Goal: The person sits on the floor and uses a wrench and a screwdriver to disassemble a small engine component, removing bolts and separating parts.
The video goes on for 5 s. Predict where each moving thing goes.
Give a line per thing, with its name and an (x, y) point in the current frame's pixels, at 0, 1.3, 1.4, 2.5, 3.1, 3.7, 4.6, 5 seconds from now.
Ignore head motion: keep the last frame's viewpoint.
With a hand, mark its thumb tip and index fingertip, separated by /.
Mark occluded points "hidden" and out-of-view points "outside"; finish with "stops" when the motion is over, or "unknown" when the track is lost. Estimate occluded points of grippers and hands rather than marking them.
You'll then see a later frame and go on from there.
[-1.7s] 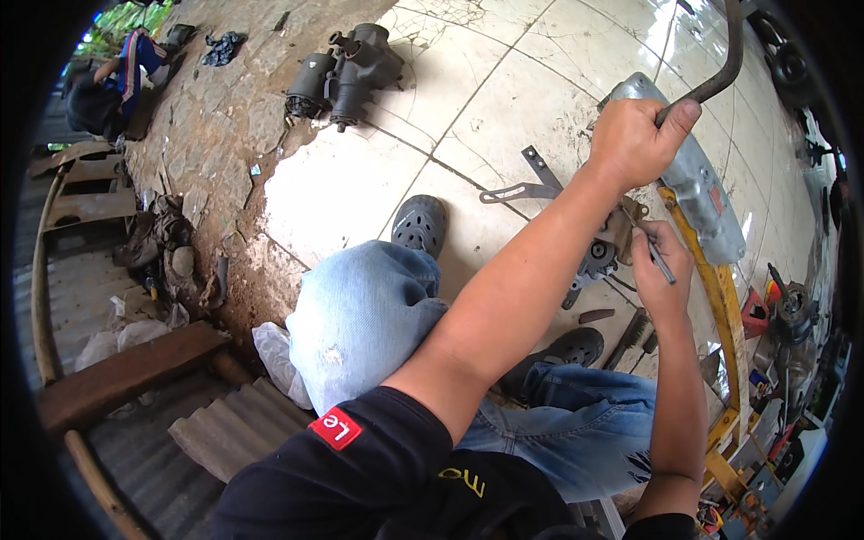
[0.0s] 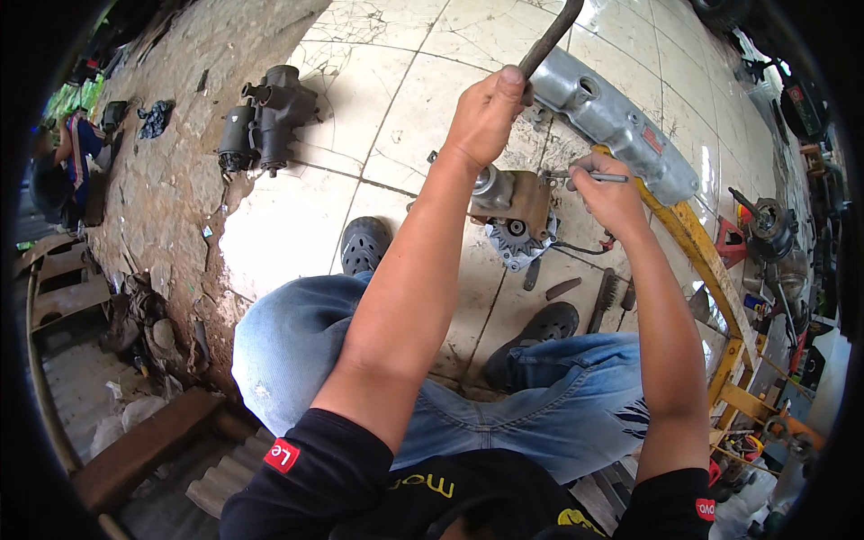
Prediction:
gear shifter assembly with bent lever and rusty bracket: (497, 189) (492, 188) (494, 186) (496, 186) (502, 184) (501, 184) (528, 183) (490, 195)
thin steel screwdriver-like tool: (589, 175) (568, 198) (598, 175) (582, 190) (604, 179) (633, 162) (624, 212) (578, 218)
left hand: (512, 68)/(518, 110) (410, 68)/(448, 110) (411, 67)/(449, 109) (438, 61)/(464, 106) (442, 59)/(469, 104) (456, 60)/(481, 105) (520, 54)/(531, 103) (462, 73)/(483, 115)
right hand: (572, 171)/(570, 179) (559, 201)/(563, 207) (578, 184)/(581, 191) (574, 188)/(578, 197) (591, 173)/(591, 181) (610, 157)/(609, 164) (617, 199)/(606, 197) (571, 208)/(560, 206)

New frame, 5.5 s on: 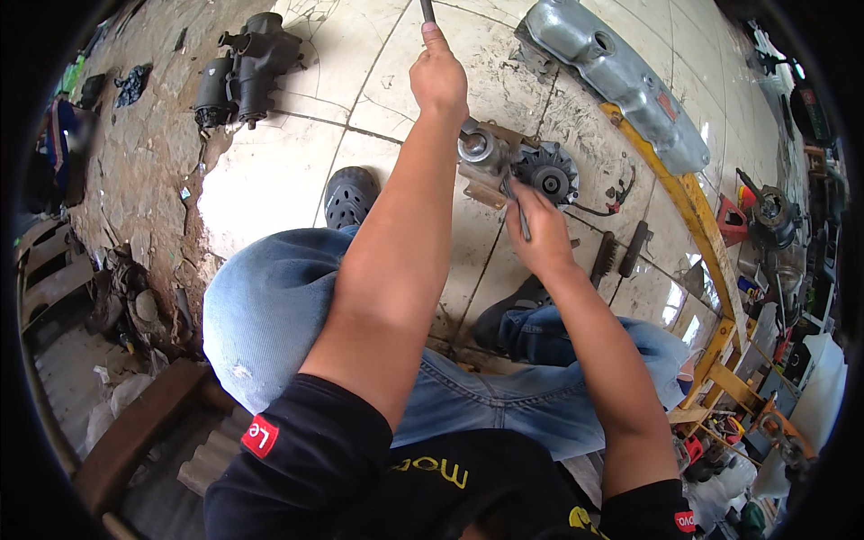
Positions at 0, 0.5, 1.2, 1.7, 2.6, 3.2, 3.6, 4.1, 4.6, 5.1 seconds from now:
gear shifter assembly with bent lever and rusty bracket: (481, 150) (476, 150) (482, 150) (500, 141) (524, 137) stops
thin steel screwdriver-like tool: (520, 211) (531, 225) (532, 228) (648, 204) (584, 220) (559, 231) (570, 227) (588, 192) (578, 209) (561, 232)
left hand: (424, 25)/(459, 65) (421, 28)/(456, 66) (430, 27)/(465, 66) (388, 29)/(433, 52) (372, 102)/(426, 91) (375, 99)/(426, 93) (371, 100)/(422, 101) (371, 102)/(423, 95) stops
right hand: (516, 197)/(516, 187) (524, 211)/(521, 193) (523, 221)/(519, 206) (640, 194)/(630, 180) (575, 209)/(575, 195) (560, 221)/(558, 210) (564, 215)/(566, 199) (575, 190)/(574, 175) (561, 199)/(558, 186) (555, 214)/(551, 203)

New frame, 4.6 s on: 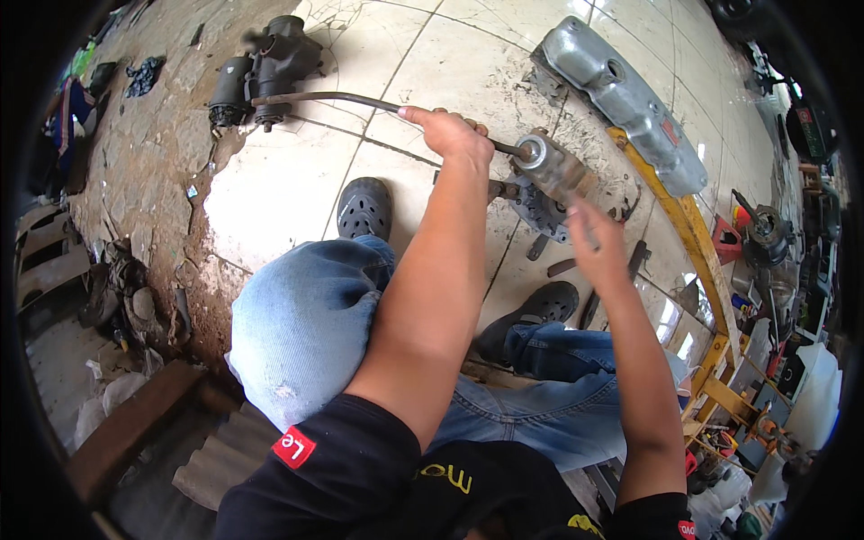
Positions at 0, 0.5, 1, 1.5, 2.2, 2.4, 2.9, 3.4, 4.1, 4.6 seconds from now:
gear shifter assembly with bent lever and rusty bracket: (540, 157) (536, 155) (536, 155) (534, 155) (537, 157) (533, 156) (503, 183) (504, 185) (510, 174) (490, 186)
thin steel screwdriver-like tool: (586, 227) (569, 248) (610, 212) (567, 252) (575, 228) (595, 227) (636, 213) (602, 204) (583, 232) (600, 226)
left hand: (393, 114)/(444, 106) (392, 115)/(442, 109) (392, 116)/(441, 110) (390, 117)/(440, 114) (390, 121)/(439, 112) (387, 120)/(438, 113) (368, 168)/(405, 174) (372, 146)/(409, 155) (375, 115)/(422, 127) (369, 130)/(410, 151)
right hand: (571, 217)/(567, 205) (564, 231)/(560, 221) (589, 205)/(584, 191) (568, 231)/(563, 227) (572, 215)/(571, 212) (579, 211)/(576, 208) (623, 196)/(608, 190) (593, 195)/(595, 189) (581, 216)/(585, 209) (593, 214)/(591, 200)

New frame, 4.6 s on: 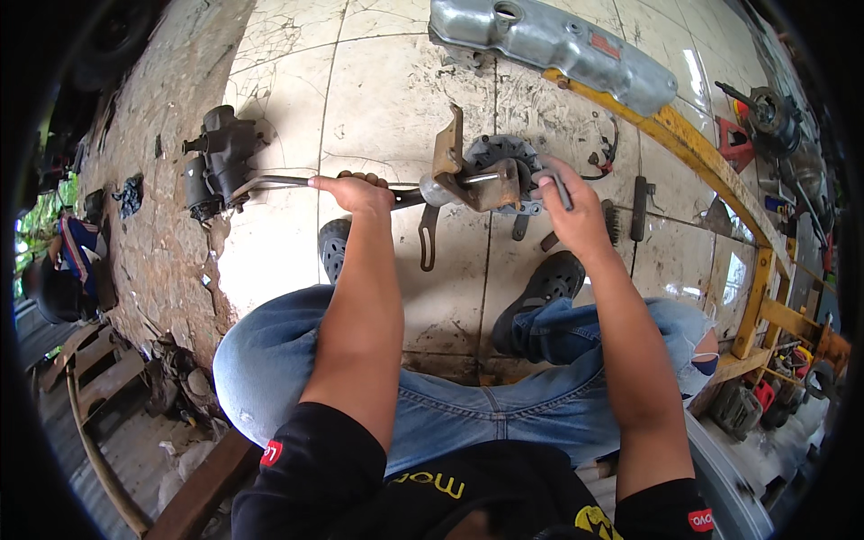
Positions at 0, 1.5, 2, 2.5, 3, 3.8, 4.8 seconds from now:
gear shifter assembly with bent lever and rusty bracket: (441, 186) (458, 168) (461, 168) (464, 170) (471, 167) (461, 162) (470, 166)
thin steel screwdriver-like tool: (559, 186) (596, 111) (592, 122) (554, 111) (581, 108) (558, 159) (507, 173)
left hand: (308, 183)/(352, 185) (303, 100)/(362, 109) (306, 97)/(367, 107) (329, 82)/(390, 101) (360, 59)/(411, 92) (516, 44)/(499, 75) (531, 59)/(521, 81)
right hand: (544, 178)/(541, 162) (575, 108)/(567, 120) (572, 112)/(568, 120) (530, 115)/(533, 120) (562, 102)/(557, 102) (542, 149)/(534, 148) (486, 196)/(508, 133)

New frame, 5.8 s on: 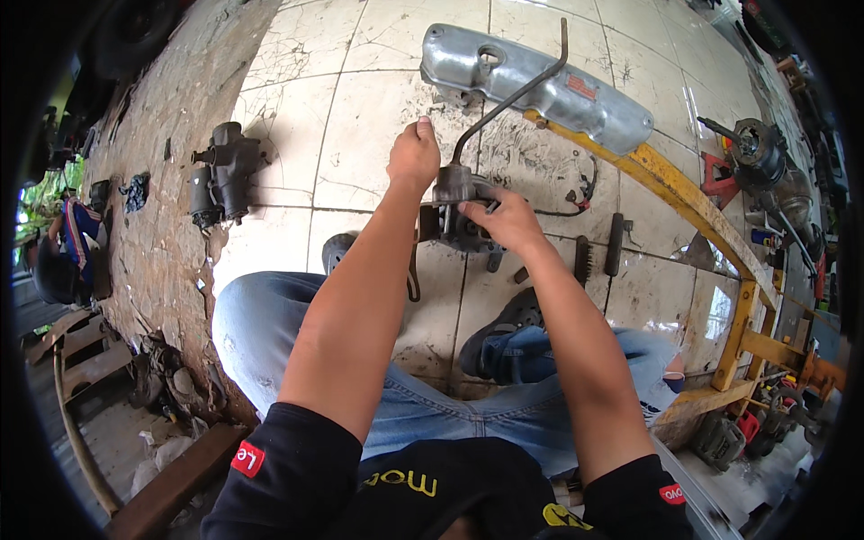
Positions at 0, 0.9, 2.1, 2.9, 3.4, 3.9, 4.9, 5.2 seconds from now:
gear shifter assembly with bent lever and rusty bracket: (455, 185) (461, 194) (488, 188) (492, 187) (494, 187) (481, 190) stops
thin steel screwdriver-like tool: (491, 207) (499, 213) (474, 169) (485, 163) (509, 170) (496, 174) (489, 170) (477, 171)
left hand: (427, 118)/(424, 125) (443, 209)/(445, 208) (463, 230)/(457, 202) (466, 228)/(458, 201) (468, 229)/(459, 202) (465, 236)/(453, 207) (473, 238)/(458, 210) (472, 237)/(457, 208)
right hand: (461, 207)/(487, 197) (485, 212)/(503, 196) (489, 168)/(491, 176) (491, 176)/(497, 181) (511, 173)/(518, 179) (502, 172)/(507, 182) (494, 174)/(504, 182) (488, 174)/(497, 179)

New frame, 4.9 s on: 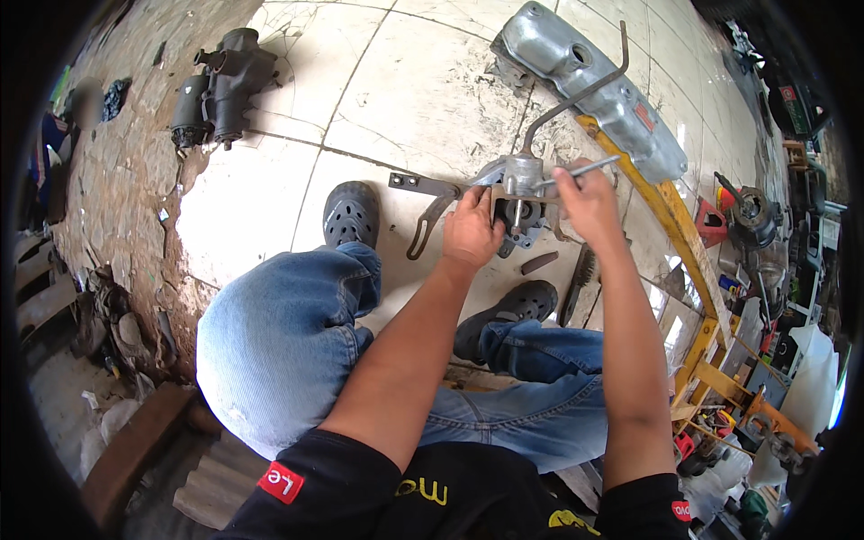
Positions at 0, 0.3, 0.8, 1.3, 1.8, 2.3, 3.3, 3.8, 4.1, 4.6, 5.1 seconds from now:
gear shifter assembly with bent lever and rusty bracket: (522, 174) (519, 173) (522, 175) (520, 174) (518, 174) (512, 176) (520, 174) (502, 173) (506, 180) (538, 180) (549, 214)
thin steel screwdriver-like tool: (578, 171) (564, 167) (603, 135) (592, 158) (581, 245) (572, 259) (572, 259) (572, 259) (572, 259) (572, 259) hidden
folded brown sandpaper strip: (539, 262) (539, 262) (539, 262) (539, 262) (539, 262) (532, 265) (659, 248) (699, 267) (708, 260) (684, 268) (596, 215)
left hand: (498, 222)/(488, 189) (498, 222)/(487, 188) (499, 223)/(487, 188) (497, 221)/(486, 188) (495, 221)/(485, 188) (488, 222)/(484, 188) (489, 187)/(482, 177) (559, 91)/(534, 96) (557, 83)/(542, 101) (610, 98)/(585, 110) (665, 75)/(605, 108)
right hand: (555, 170)/(559, 179) (549, 167)/(553, 174) (575, 132)/(576, 140) (582, 147)/(579, 156) (576, 233)/(584, 245) (533, 252)/(541, 260) (630, 231)/(635, 225) (665, 247)/(661, 239) (670, 240)/(667, 229) (652, 234)/(645, 218) (566, 218)/(568, 201)

